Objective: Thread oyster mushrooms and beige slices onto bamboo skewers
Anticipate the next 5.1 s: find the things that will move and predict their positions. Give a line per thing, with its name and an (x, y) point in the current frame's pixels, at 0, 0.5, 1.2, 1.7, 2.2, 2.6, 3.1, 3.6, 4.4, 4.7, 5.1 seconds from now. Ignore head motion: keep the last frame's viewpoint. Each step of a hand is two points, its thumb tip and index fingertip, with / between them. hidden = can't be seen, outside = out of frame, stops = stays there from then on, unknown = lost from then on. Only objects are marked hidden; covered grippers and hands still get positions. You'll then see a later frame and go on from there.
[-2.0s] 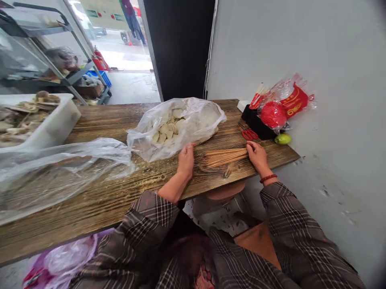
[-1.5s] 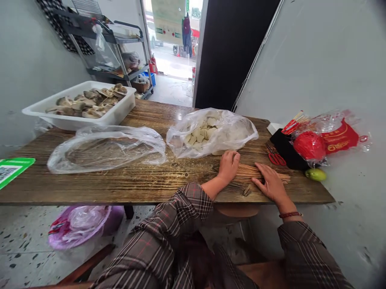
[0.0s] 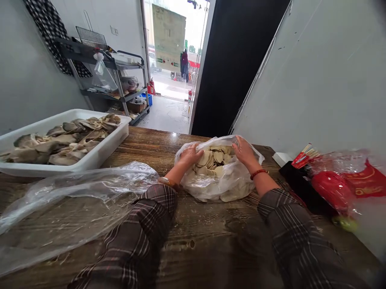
plastic bag of beige slices: (218, 169) (216, 174) (213, 172) (216, 170) (214, 175) (217, 177) (220, 176) (222, 185) (222, 177) stops
left hand: (202, 152)/(199, 145) (197, 150)/(201, 152) (197, 154)/(200, 156) (189, 142)/(188, 147) (187, 156)/(187, 155) (186, 160)/(189, 161) (184, 170)/(187, 167) (188, 182)/(190, 171) (190, 186)/(192, 177) (184, 186)/(186, 179) (188, 189)/(190, 185)
right hand: (233, 145)/(234, 136) (225, 151)/(222, 144) (221, 144)/(219, 147) (222, 135)/(225, 143) (217, 147)/(219, 148) (223, 147)/(220, 148) (200, 186)/(197, 174) (220, 256)/(211, 237) (231, 220)/(227, 205) (235, 217)/(227, 207) (235, 215)/(229, 211)

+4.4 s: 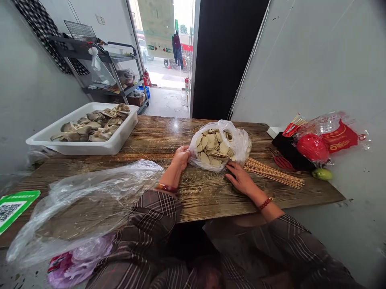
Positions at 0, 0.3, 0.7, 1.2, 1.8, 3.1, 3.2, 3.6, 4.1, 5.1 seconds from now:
empty clear plastic bag: (84, 207) (84, 207) (84, 207) (84, 207) (84, 207) (84, 207) (84, 207) (84, 207) (84, 207) (125, 192)
left hand: (193, 154)/(194, 148) (189, 156)/(190, 151) (192, 158)/(194, 155) (208, 159)/(201, 144) (203, 160)/(199, 142) (196, 157)/(197, 144) (196, 157)/(196, 144) (196, 157)/(196, 144) (195, 157)/(196, 142) (134, 201)/(138, 195)
right hand: (227, 175)/(224, 167) (230, 173)/(224, 168) (230, 171)/(226, 171) (225, 178)/(220, 176) (221, 175)/(218, 165) (235, 163)/(231, 163) (235, 159)/(229, 157) (239, 139)/(239, 137) (254, 148)/(251, 143) (225, 177)/(224, 174)

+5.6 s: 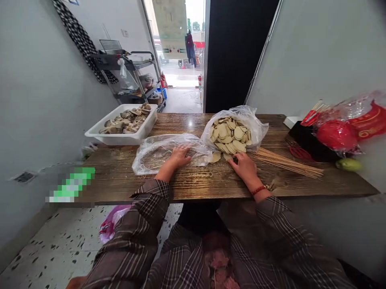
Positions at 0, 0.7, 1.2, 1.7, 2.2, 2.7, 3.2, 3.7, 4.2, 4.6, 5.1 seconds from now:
empty clear plastic bag: (172, 153) (158, 154) (159, 155) stops
small oval beige slice: (229, 157) (219, 157) hidden hidden hidden hidden hidden hidden hidden hidden hidden
left hand: (189, 157)/(192, 146) (179, 155)/(183, 148) (179, 156)/(183, 148) (180, 156)/(185, 149) (184, 155)/(188, 148) (185, 152)/(183, 144) (186, 153)/(184, 143) (186, 154)/(184, 143) (187, 155)/(186, 145) stops
right hand: (229, 160)/(233, 159) (221, 160)/(221, 158) (214, 161)/(207, 158) (218, 156)/(217, 154) (244, 142)/(241, 138) (231, 152)/(232, 143) (231, 153)/(232, 143) (238, 134)/(234, 130) (224, 145)/(224, 139) (226, 145)/(225, 144) (233, 133)/(229, 126)

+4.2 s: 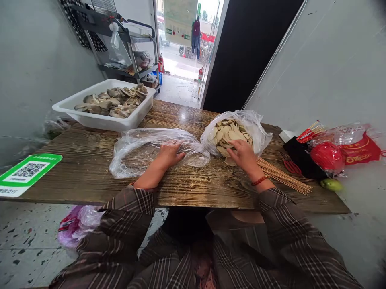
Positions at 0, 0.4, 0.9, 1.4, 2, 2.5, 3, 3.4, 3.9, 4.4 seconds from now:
flat beige slice: (230, 161) (230, 161) (230, 161) (230, 161) (230, 161) (231, 163) (228, 167) (225, 168) hidden hidden
right hand: (227, 150)/(227, 143) (228, 150)/(227, 148) (237, 138)/(234, 129) (241, 153)/(237, 151) (240, 145)/(236, 142) (230, 161)/(232, 159) (225, 172)/(224, 164) (224, 170)/(224, 166) (237, 127)/(238, 124) (185, 144)/(181, 136)

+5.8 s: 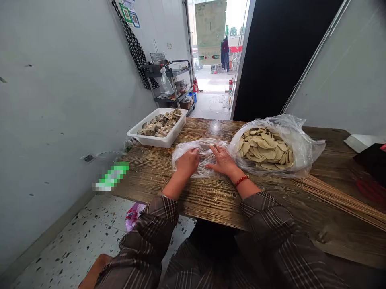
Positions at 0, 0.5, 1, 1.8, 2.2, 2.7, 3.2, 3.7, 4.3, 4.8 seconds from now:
empty clear plastic bag: (201, 157) (197, 156) (196, 156) (198, 157) (197, 157) (196, 152) (192, 154) stops
bundle of bamboo skewers: (341, 200) (341, 200) (341, 200) (341, 200) (341, 200) (341, 200) (341, 200) (353, 202) (349, 200) (354, 206)
left hand: (199, 156)/(199, 150) (200, 154)/(196, 148) (213, 150)/(214, 150) (212, 162)/(209, 148) (188, 164)/(189, 152) (188, 155)/(189, 146) (246, 187)/(250, 181) (260, 161)/(263, 163) (243, 151)/(244, 142) (240, 152)/(235, 142)
right hand: (206, 167)/(209, 146) (206, 168)/(210, 144) (205, 168)/(209, 145) (213, 168)/(215, 161) (212, 167)/(213, 157) (206, 157)/(207, 153) (271, 169)/(264, 162) (315, 195)/(310, 190) (318, 194)/(313, 191) (298, 156)/(293, 153)

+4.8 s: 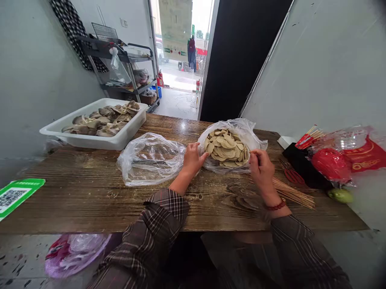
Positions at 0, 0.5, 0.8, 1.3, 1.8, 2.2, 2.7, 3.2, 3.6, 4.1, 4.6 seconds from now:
left hand: (206, 154)/(201, 144) (198, 156)/(201, 156) (202, 153)/(201, 154) (197, 153)/(197, 154) (206, 151)/(208, 150) (219, 164)/(223, 159) (227, 168)/(228, 167) (226, 169)/(227, 169) (221, 159)/(221, 160) (221, 158)/(220, 158) (222, 157)/(219, 156)
right hand: (251, 156)/(248, 154) (208, 148)/(210, 152) (205, 147)/(209, 148) (214, 147)/(215, 148) (228, 162)/(226, 162) (241, 151)/(237, 149) (242, 148)/(237, 144) (246, 147)/(237, 143) (240, 150)/(233, 147) (228, 157)/(226, 158) (227, 158)/(225, 156)

